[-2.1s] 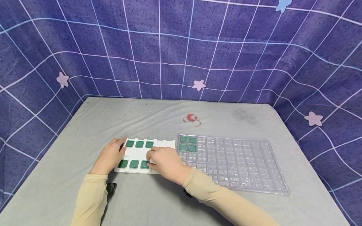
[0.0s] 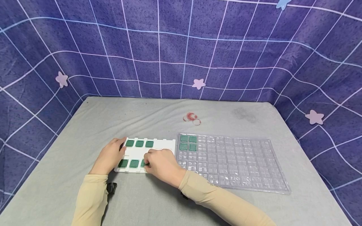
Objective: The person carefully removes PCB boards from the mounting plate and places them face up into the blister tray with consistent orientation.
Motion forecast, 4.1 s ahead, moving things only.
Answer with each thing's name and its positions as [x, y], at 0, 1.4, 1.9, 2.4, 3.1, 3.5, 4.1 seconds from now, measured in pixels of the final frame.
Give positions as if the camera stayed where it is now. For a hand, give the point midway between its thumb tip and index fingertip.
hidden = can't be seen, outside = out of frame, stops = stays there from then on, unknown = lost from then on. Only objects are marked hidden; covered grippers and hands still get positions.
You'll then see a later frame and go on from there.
small green square PCB: [144, 163] [159, 158] [169, 155] [178, 153] [183, 155] stops
right hand: [143, 165] [157, 161] [167, 157] [175, 156] [179, 157] stops

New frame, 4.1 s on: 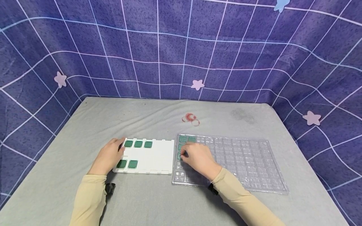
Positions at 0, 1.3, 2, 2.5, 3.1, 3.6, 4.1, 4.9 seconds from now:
small green square PCB: [148, 144] [148, 144] [148, 144] [148, 144] [148, 144] [148, 144] [152, 144] [169, 148]
right hand: [178, 157] [156, 145] [146, 146] [146, 146] [146, 147] [147, 147] [151, 147] [168, 151]

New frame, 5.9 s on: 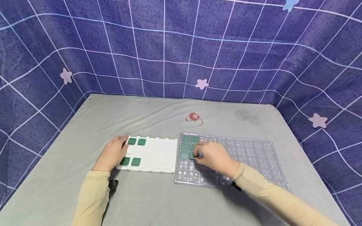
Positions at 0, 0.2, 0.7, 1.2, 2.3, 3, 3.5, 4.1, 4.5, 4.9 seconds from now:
right hand: [191, 158] [191, 159] [193, 157] [193, 158] [188, 155] [173, 156] [155, 160] [141, 165] [139, 167] [137, 168]

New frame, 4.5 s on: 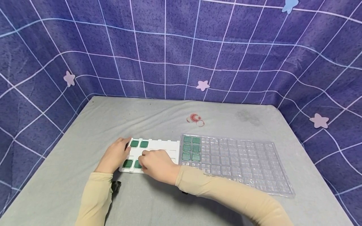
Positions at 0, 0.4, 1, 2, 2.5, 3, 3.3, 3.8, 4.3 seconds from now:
small green square PCB: [139, 164] [138, 164] [138, 164] [138, 164] [139, 165] [144, 166] [153, 162] [169, 159] [181, 163]
right hand: [141, 168] [139, 169] [138, 167] [140, 167] [140, 168] [145, 169] [153, 165] [169, 161] [179, 165]

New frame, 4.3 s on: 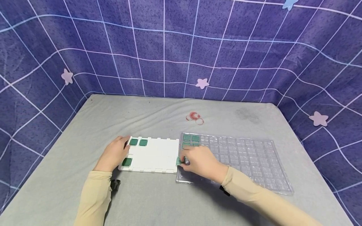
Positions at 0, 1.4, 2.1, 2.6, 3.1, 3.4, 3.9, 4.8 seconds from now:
right hand: [179, 163] [184, 165] [180, 162] [173, 160] [163, 154] [154, 149] [143, 144] [139, 146]

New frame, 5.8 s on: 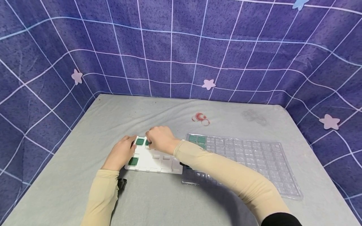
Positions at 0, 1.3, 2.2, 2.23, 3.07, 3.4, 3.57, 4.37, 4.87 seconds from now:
small green square PCB: [149, 143] [159, 148] [173, 151] [173, 151] [196, 158] [199, 164] [200, 166] stops
right hand: [147, 145] [157, 151] [171, 155] [172, 155] [191, 161] [197, 166] stops

